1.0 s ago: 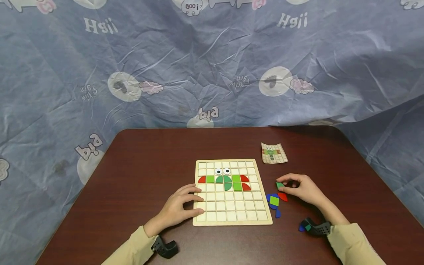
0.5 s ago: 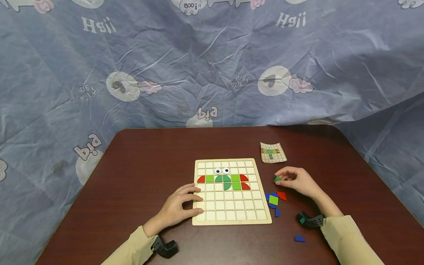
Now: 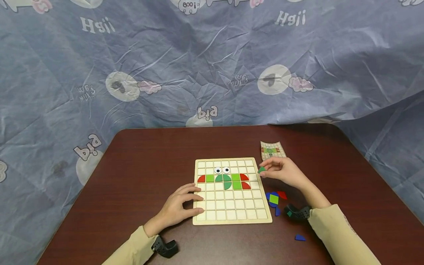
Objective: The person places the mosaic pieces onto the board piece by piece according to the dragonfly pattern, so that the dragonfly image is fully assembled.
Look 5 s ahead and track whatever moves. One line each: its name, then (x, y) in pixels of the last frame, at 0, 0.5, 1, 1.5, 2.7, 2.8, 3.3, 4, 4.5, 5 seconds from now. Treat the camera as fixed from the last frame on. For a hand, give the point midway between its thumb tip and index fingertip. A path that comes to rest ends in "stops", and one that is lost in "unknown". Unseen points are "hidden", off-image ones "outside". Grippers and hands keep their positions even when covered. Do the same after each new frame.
dark green quarter-circle tile: (262, 170) (233, 169) (220, 180) (219, 186) stops
right hand: (266, 170) (237, 169) (223, 176) (222, 181) (221, 182) (221, 182) (226, 177) (264, 167) (281, 172) (284, 186)

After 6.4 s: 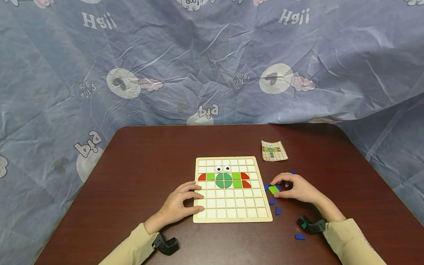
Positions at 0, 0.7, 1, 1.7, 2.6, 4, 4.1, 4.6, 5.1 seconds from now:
light green square tile: (274, 190) (278, 180) (262, 171) (219, 175) (210, 185) stops
right hand: (278, 190) (281, 180) (269, 170) (226, 172) (215, 183) (272, 179) (276, 181) (289, 189) (295, 196)

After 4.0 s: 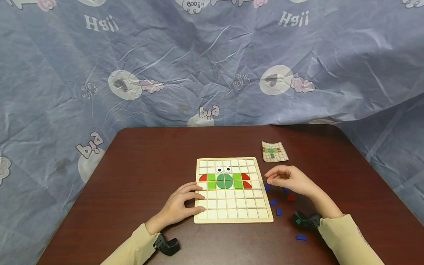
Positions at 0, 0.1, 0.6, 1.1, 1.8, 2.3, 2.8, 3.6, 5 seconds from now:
red quarter-circle tile: (291, 197) (291, 197) (291, 197) (291, 196) (288, 193) (260, 180) (227, 176) (205, 184) (203, 186)
right hand: (273, 179) (276, 182) (290, 190) (296, 197) (291, 193) (267, 176) (233, 173) (210, 181) (228, 180)

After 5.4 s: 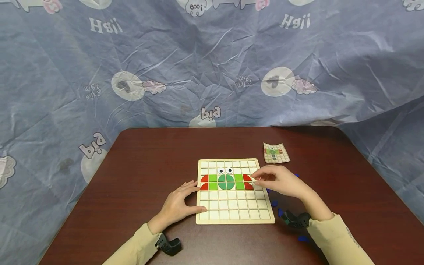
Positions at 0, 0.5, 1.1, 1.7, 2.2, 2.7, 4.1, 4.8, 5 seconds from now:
blue semicircle tile: (286, 188) (286, 188) (286, 188) (284, 187) (284, 186) (277, 183) (230, 194) stops
right hand: (259, 181) (287, 180) (289, 187) (288, 187) (287, 188) (280, 184) (233, 196) stops

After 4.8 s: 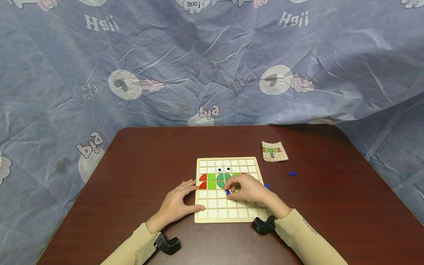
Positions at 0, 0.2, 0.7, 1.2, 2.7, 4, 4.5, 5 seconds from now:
blue semicircle tile: (293, 174) (293, 174) (293, 174) (293, 174) (293, 174) (288, 174) (273, 169) (258, 166)
right hand: (230, 195) (231, 193) (250, 172) (284, 162) (298, 173) (293, 175) (278, 170) (263, 165)

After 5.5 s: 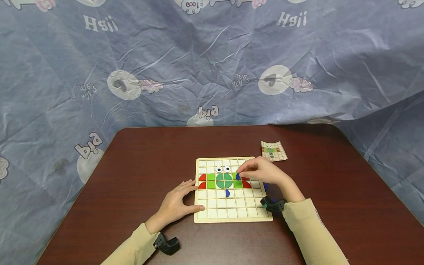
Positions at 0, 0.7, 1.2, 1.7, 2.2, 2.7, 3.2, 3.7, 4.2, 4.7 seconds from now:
blue semicircle tile: (239, 177) (223, 190) stops
right hand: (244, 175) (228, 188) (227, 191) (227, 192) (248, 172) (270, 179) (270, 186) (271, 186) (273, 187) (270, 182)

